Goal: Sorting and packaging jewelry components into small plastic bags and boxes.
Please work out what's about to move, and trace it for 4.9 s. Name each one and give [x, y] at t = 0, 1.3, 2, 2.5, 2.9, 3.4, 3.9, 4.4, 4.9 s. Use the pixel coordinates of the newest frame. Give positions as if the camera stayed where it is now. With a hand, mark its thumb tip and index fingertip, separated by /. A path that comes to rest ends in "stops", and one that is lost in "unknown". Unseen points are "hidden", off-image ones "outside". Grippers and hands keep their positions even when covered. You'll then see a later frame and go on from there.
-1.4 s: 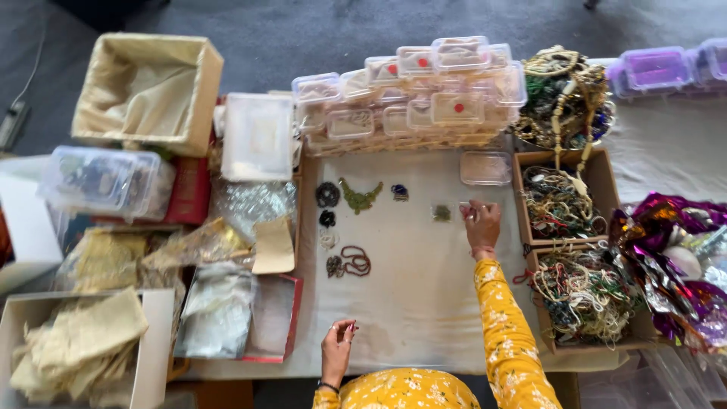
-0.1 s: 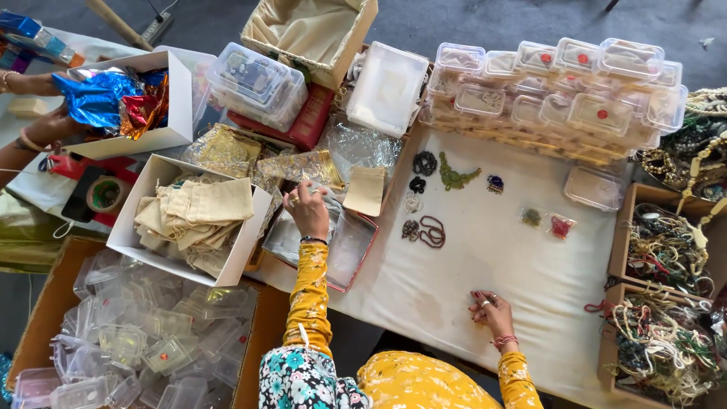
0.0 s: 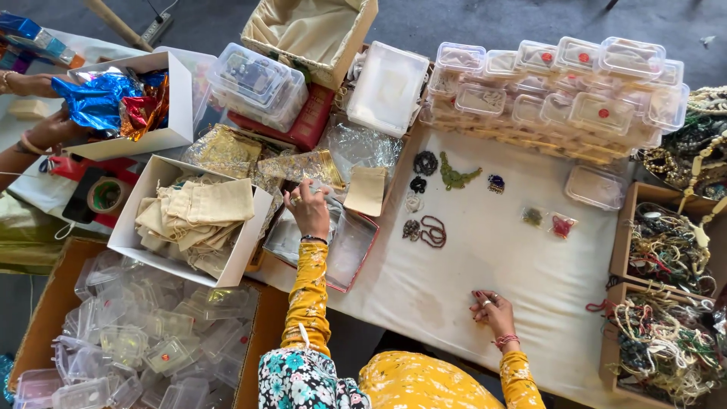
small clear zip bag: hidden [455, 278] [456, 279] [457, 279] [454, 292] [446, 273] [447, 253] [454, 259] [482, 272]
blue beaded jewelry piece: [496, 183] [496, 183] [496, 183] [496, 183] [496, 183] [496, 183] [492, 187] [494, 269] [490, 271]
left hand: [321, 200]/[325, 194] [443, 275]/[443, 267] [456, 282]/[456, 284] [459, 281]/[452, 285] [463, 302]/[466, 268] [458, 279]/[452, 261] [467, 263]/[450, 237] [474, 274]/[458, 245] [491, 284]/[495, 260]
right hand: [479, 293]/[474, 292] [471, 288]/[465, 279] [457, 290]/[458, 292] [466, 289]/[465, 281] [464, 296]/[456, 286] [470, 264]/[465, 259] [496, 202]/[489, 184] [488, 268]/[491, 260] [493, 279]/[492, 269]

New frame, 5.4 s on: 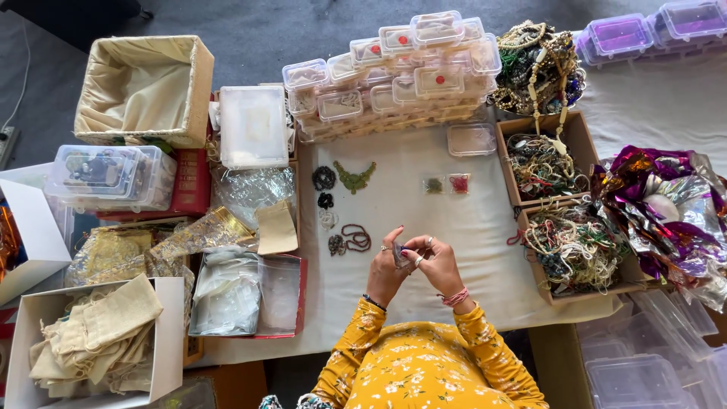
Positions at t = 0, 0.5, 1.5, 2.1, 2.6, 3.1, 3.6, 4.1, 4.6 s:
small clear zip bag: [400, 256] [402, 247] [410, 255] [401, 262] [406, 270] [406, 263] [437, 207] [472, 174] [471, 174]
blue beaded jewelry piece: [401, 257] [403, 253] [412, 259] [401, 267] [406, 274] [410, 265] [446, 213] [472, 176] [471, 175]
left hand: [420, 259]/[400, 228] [411, 262]/[400, 234] [401, 251]/[400, 241] [390, 250]/[398, 251] [392, 263]/[393, 260] [387, 264]/[387, 259] [392, 251]/[393, 244] [373, 245]/[374, 240] [380, 266]/[381, 260]
right hand: [408, 253]/[408, 246] [415, 252]/[407, 247] [418, 247]/[414, 243] [411, 251]/[408, 250] [415, 265]/[408, 259] [411, 264]/[407, 249] [441, 216]/[440, 213] [480, 175]/[478, 173] [473, 203]/[476, 185]

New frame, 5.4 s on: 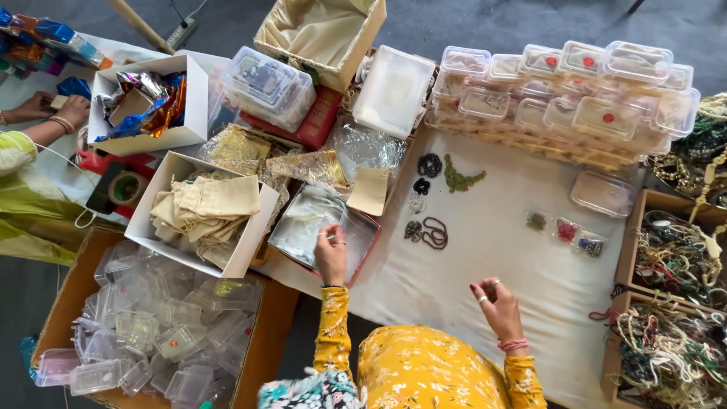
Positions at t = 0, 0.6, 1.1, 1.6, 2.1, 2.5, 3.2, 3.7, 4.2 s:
small clear zip bag: hidden hidden hidden hidden [320, 201] [324, 183] [469, 264] [476, 261] [480, 259]
left hand: [343, 229]/[340, 226] [306, 197]/[306, 191] [316, 194]/[313, 187] [318, 198]/[314, 197] [329, 202]/[315, 204] [318, 189]/[321, 185] [457, 257]/[461, 258] [452, 250]/[449, 243] [485, 267]/[481, 266]
right hand: [476, 287]/[480, 289] [460, 296]/[462, 291] [464, 296]/[465, 290] [467, 297]/[467, 291] [469, 300]/[469, 294] [468, 301]/[468, 294] [488, 271]/[475, 262] [488, 273]/[483, 271] [478, 273]/[481, 275]

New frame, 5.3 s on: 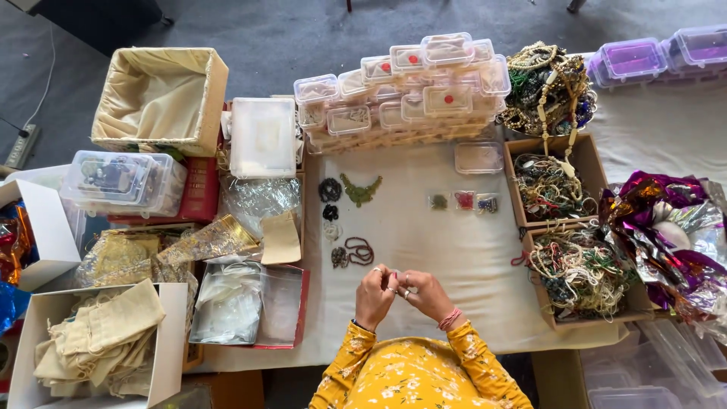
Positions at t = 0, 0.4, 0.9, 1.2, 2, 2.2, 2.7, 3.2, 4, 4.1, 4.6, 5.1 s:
small clear zip bag: [391, 278] [399, 288] [393, 283] [355, 270] [359, 277] [373, 284] [378, 296] [384, 291] [393, 294] [393, 295] [393, 289] [401, 284]
small black bead strand: [331, 212] [331, 212] [331, 212] [331, 212] [409, 247] [418, 259] [412, 259] [417, 270] [394, 285] [394, 290] [393, 293] [404, 291]
left hand: [395, 275]/[389, 279] [408, 303]/[404, 264] [402, 290]/[392, 265] [371, 268]/[354, 255] [374, 279]/[358, 261] [387, 288]/[373, 268] [393, 299]/[380, 278] [401, 298]/[386, 274] [409, 296]/[394, 264] [411, 296]/[395, 264] [407, 299]/[394, 268] [397, 288]/[401, 282]
right hand: [401, 291]/[398, 281] [411, 291]/[399, 284] [393, 284]/[392, 280] [370, 237]/[368, 234] [416, 260]/[409, 254] [421, 272]/[420, 258] [422, 275]/[408, 256] [421, 269]/[419, 262] [404, 290]/[401, 276] [404, 288]/[401, 275] [411, 290]/[405, 276] [416, 279]/[417, 264]

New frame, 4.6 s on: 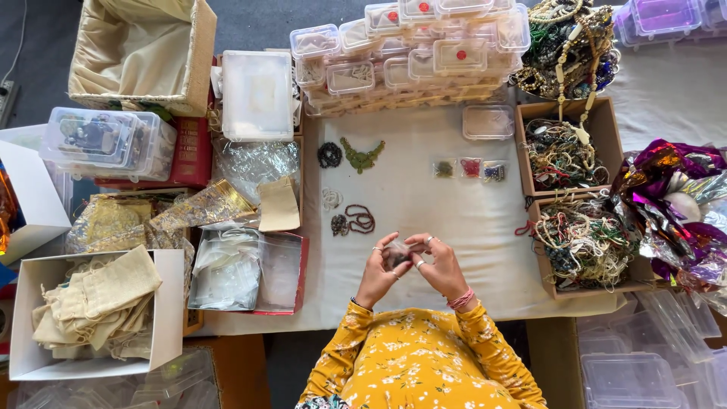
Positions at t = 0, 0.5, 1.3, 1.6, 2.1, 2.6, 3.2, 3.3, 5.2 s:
small clear zip bag: [395, 254] [403, 250] [400, 256] [403, 262] [395, 258] [397, 260] [435, 231] [449, 218] [490, 197]
small black bead strand: [394, 259] [405, 257] [400, 261] [403, 267] [397, 264] [396, 264] [436, 232] [449, 219] [490, 197]
left hand: [409, 265]/[396, 234] [399, 254]/[402, 248] [393, 251]/[399, 248] [396, 255]/[399, 252] [383, 248]/[384, 235] [395, 257]/[395, 250] [388, 256]/[389, 248] [386, 256]/[388, 249] [437, 328]/[438, 307]
right hand: [414, 256]/[408, 242] [418, 245]/[420, 229] [406, 255]/[407, 244] [411, 252]/[411, 246] [405, 255]/[401, 246] [409, 256]/[406, 250] [444, 223]/[441, 220] [458, 212]/[456, 210] [407, 248]/[408, 231]

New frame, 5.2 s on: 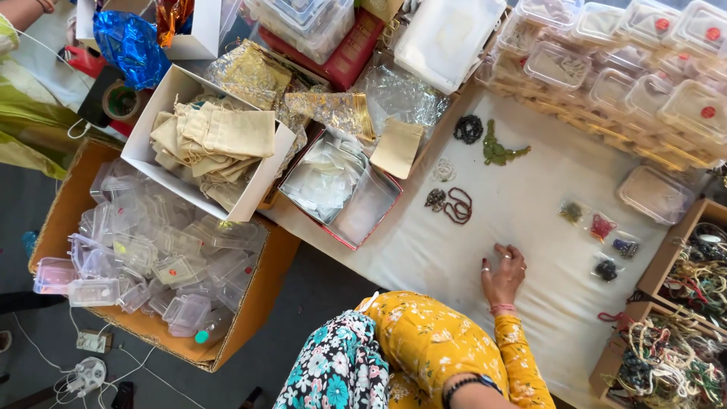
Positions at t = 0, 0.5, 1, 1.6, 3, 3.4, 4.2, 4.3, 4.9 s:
small clear zip bag: hidden hidden [318, 195] [475, 251] [475, 263] [476, 266] [472, 274] [471, 274] [442, 242]
left hand: outside [338, 203]/[323, 190] [323, 198]/[319, 198] [486, 259]/[482, 238] [476, 258]/[483, 245] [478, 267]/[488, 253] [477, 281]/[496, 254] [476, 281]/[492, 254] [458, 252]/[448, 228]
right hand: [486, 260]/[498, 246] [487, 264]/[498, 250] [485, 263]/[495, 251] [472, 269]/[483, 255] [485, 270]/[485, 264] [481, 273]/[478, 264] [472, 273]/[468, 267] [473, 274]/[469, 267] [469, 227]/[485, 205]

